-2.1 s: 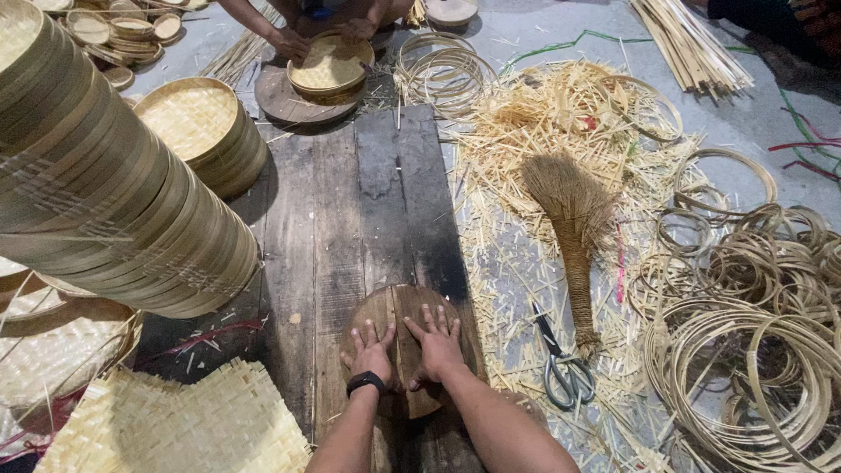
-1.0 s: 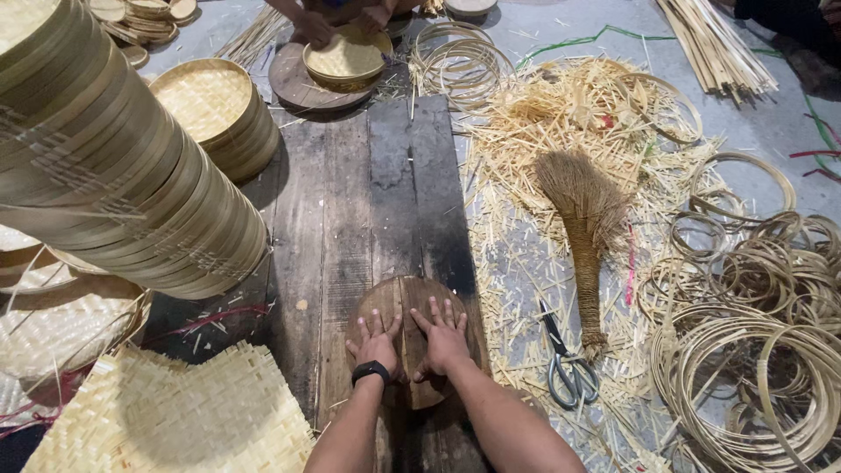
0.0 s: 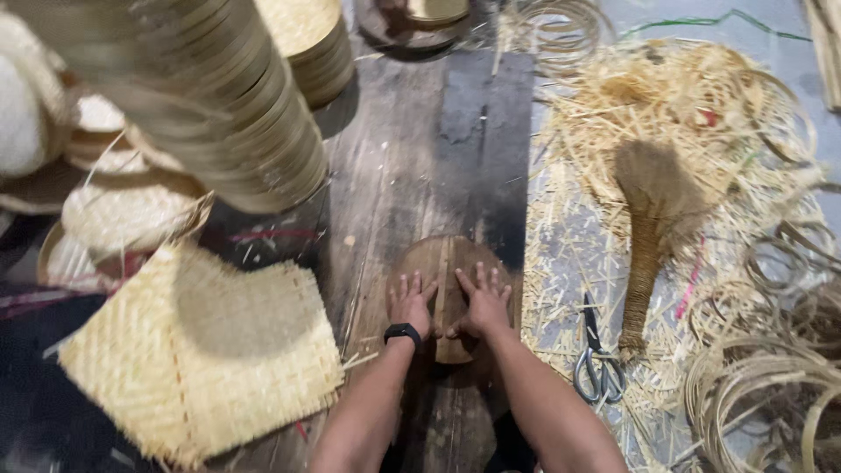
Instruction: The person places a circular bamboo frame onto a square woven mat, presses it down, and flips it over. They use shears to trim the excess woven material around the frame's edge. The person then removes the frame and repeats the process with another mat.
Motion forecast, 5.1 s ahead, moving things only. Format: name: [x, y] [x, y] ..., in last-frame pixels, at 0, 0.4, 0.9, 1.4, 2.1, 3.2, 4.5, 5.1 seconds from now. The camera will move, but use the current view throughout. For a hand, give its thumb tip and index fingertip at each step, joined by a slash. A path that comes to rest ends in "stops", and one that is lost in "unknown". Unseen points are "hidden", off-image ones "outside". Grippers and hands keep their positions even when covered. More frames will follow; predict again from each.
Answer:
square woven bamboo mat: [252, 352] [222, 355] [227, 352] [436, 283] [460, 276] [488, 281] [482, 293] [469, 302]
left hand: [436, 329]/[433, 284] [339, 359]/[315, 372] [284, 374]/[289, 379] [392, 332]/[390, 326] [395, 310]/[381, 311] [484, 356]/[484, 353] [450, 313]/[443, 277] [453, 355]/[444, 290]
right hand: [450, 337]/[458, 268] [435, 340]/[445, 273] [433, 328]/[452, 281] [517, 301]/[523, 296] [511, 313]/[515, 310] [455, 341]/[463, 309] [458, 329]/[464, 293] [753, 388]/[817, 386]

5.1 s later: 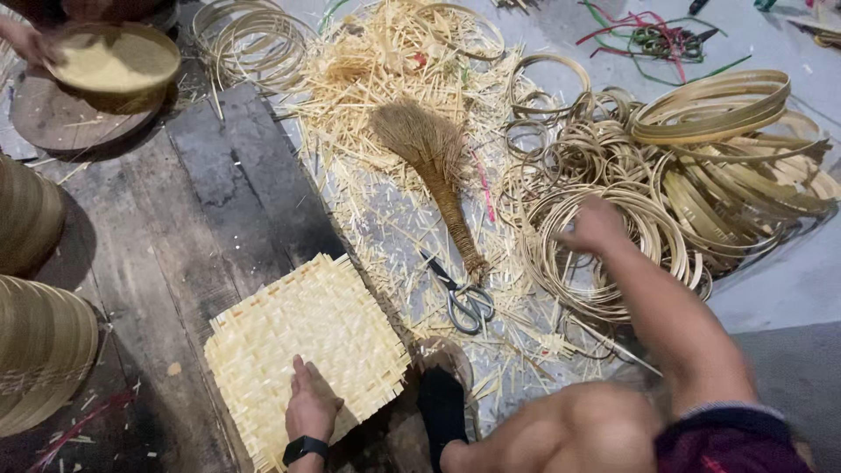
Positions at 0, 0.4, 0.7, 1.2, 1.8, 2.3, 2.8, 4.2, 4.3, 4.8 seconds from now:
square woven bamboo mat: [306, 357] [308, 352] [310, 350] [315, 341] stops
thin bamboo hoop: hidden [588, 243] [549, 222] [351, 269] [320, 331] [342, 363] [337, 356] [331, 363] [295, 337] [310, 344]
left hand: [340, 402]/[290, 356] [343, 399]/[294, 356] [345, 400]/[296, 358] [240, 332]/[263, 312] [185, 360]/[207, 378] [230, 325]/[243, 345] [210, 347]/[225, 375] [208, 355]/[214, 384] [186, 364]/[203, 382] [246, 390]/[236, 386]
right hand: [552, 242]/[582, 210] [536, 286]/[521, 274] [525, 258]/[511, 249] [431, 179]/[445, 211] [359, 234]/[351, 257] [351, 256]/[353, 273] [362, 251]/[368, 266] [352, 257]/[374, 276] [359, 256]/[360, 274] [362, 306]/[364, 290]

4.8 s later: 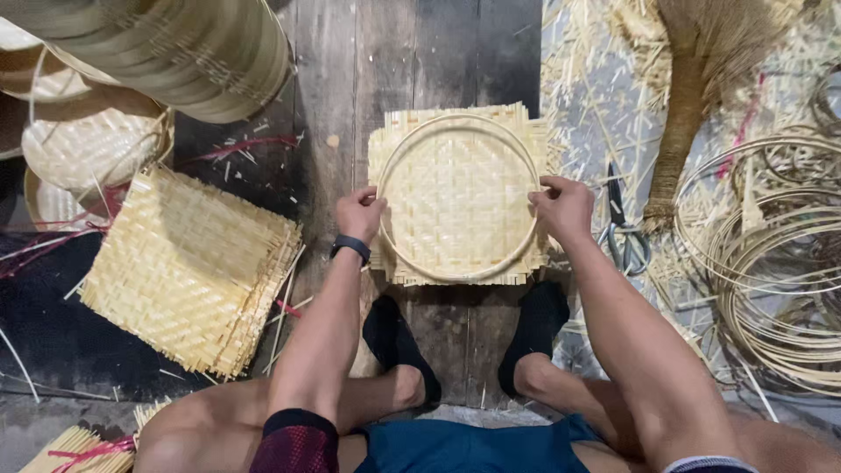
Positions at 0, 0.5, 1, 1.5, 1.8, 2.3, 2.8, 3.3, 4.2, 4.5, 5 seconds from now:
square woven bamboo mat: [459, 194] [459, 194] [459, 194] [459, 194] [459, 194] [467, 190] [465, 207] [463, 212] stops
thin bamboo hoop: [459, 197] [457, 196] [457, 199] [457, 203] [454, 205] [471, 194] [468, 205] [463, 212] stops
left hand: [383, 199]/[376, 189] [386, 209]/[376, 203] [386, 212]/[379, 207] [385, 216]/[379, 214] [383, 212]/[371, 205] [457, 122]/[457, 123] [459, 123]/[448, 139] [457, 131]/[443, 146] [392, 161]/[387, 184] [395, 158]/[398, 189] [396, 160]/[397, 191]
right hand: [534, 195]/[544, 180] [531, 196]/[538, 191] [528, 196]/[536, 195] [528, 199]/[538, 196] [514, 203]/[535, 181] [437, 274]/[441, 222] [481, 122]/[482, 126] [514, 147]/[511, 172] [408, 124]/[432, 139] [411, 133]/[442, 146] [517, 143]/[515, 159]

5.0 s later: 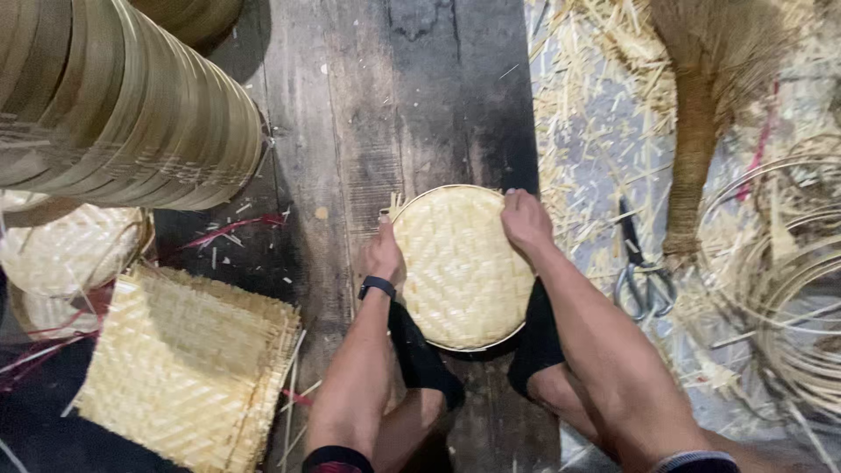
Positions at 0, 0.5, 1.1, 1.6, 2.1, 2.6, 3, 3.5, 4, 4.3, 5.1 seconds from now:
square woven bamboo mat: [461, 267] [449, 238] [455, 270] [481, 266] [481, 286] [495, 299] [488, 293] [481, 283] [475, 288] [473, 290] [477, 281]
thin bamboo hoop: [461, 268] [449, 239] [455, 271] [481, 266] [481, 286] [495, 300] [488, 290] [481, 283] [475, 288] [473, 290] [477, 281]
round wooden mold: hidden hidden hidden [479, 250] [481, 285] [495, 300] [491, 291] [482, 282] [474, 287] [473, 289] [478, 279]
metal shears: [637, 264] [637, 264] [637, 264] [637, 264] [637, 264] [637, 264] [625, 270] [613, 259] [631, 246] [578, 259] [600, 301]
left hand: [385, 218]/[391, 244] [366, 257]/[357, 262] [369, 256]/[379, 256] [351, 246]/[377, 246] [467, 279]/[428, 250] [468, 304]/[458, 266] [495, 279]/[495, 250] [510, 314]/[516, 265] [471, 338]/[509, 302] [472, 335]/[509, 300] [492, 333]/[496, 286]
right hand: [511, 188]/[511, 201] [645, 157]/[634, 152] [542, 253]/[538, 264] [605, 217]/[575, 222] [495, 282]/[527, 240] [512, 285]/[538, 240] [619, 309]/[650, 292] [589, 273]/[582, 278] [594, 272]/[587, 275] [569, 274]/[573, 286] [590, 317]/[611, 313]

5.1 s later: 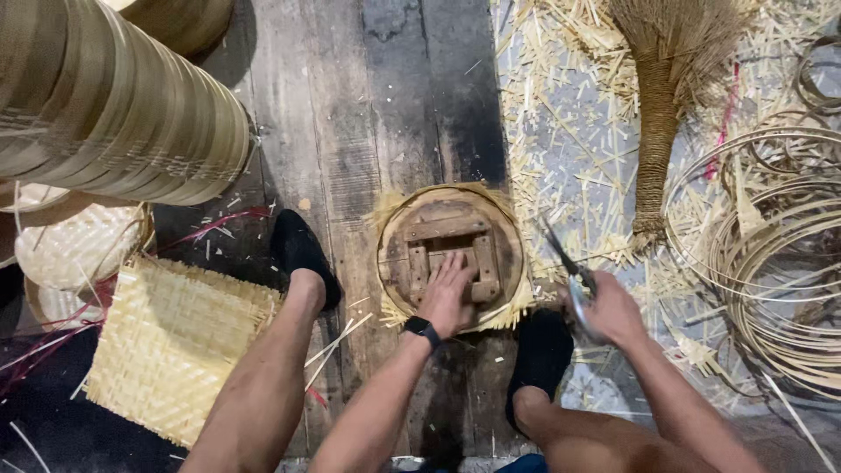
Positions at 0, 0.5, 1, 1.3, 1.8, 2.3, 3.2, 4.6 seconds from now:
metal shears: [573, 273] [543, 253] [543, 240] [550, 237] [555, 234] [544, 237] [537, 243] [537, 234]
left hand: [466, 309]/[469, 264] [500, 275]/[463, 236] [493, 293]/[468, 243] [483, 305]/[474, 252] [456, 298]/[475, 265] [490, 287]/[451, 238] [496, 291]/[464, 237] [518, 306]/[540, 286]
right hand: [561, 288]/[585, 285] [548, 263]/[566, 264] [541, 248]/[563, 239] [558, 248]/[572, 245] [555, 248]/[579, 238] [551, 250]/[570, 241] [539, 257]/[565, 256] [562, 255]/[568, 241]

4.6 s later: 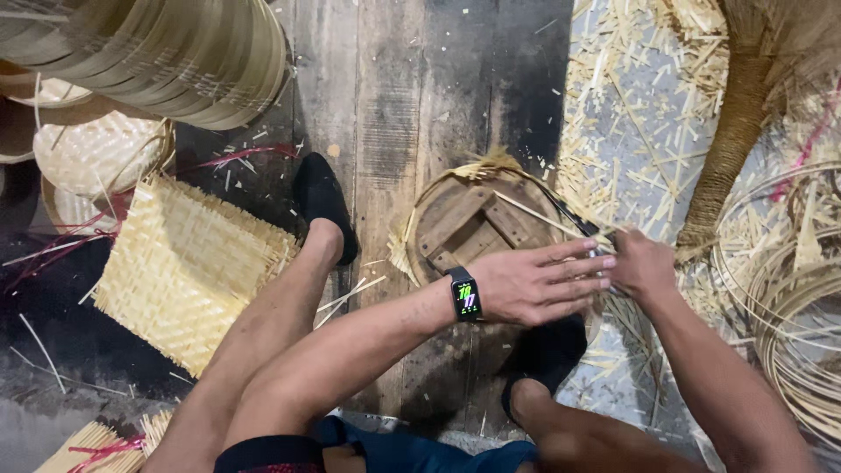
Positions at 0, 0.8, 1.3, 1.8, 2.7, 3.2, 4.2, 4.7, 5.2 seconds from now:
round wooden mold: [484, 238] [491, 246] [490, 247] [493, 246] [491, 248] [489, 248] [491, 250] [492, 249] [491, 256]
metal shears: [582, 227] [577, 222] [577, 222] [577, 218] [565, 211] [567, 221] [591, 227] [630, 211] [648, 215]
left hand: [560, 306]/[590, 291] [558, 264]/[495, 231] [541, 279]/[505, 230] [530, 295]/[509, 234] [546, 237]/[483, 202] [540, 268]/[501, 207] [504, 308]/[534, 245] [512, 294]/[534, 247] [530, 183]/[519, 180]
right hand: [602, 254]/[613, 241] [579, 238]/[611, 218] [595, 237]/[609, 223] [586, 231]/[607, 215] [577, 233]/[604, 223] [575, 234]/[605, 247] [604, 235]/[618, 236] [623, 217]/[638, 216] [556, 246]/[561, 253]

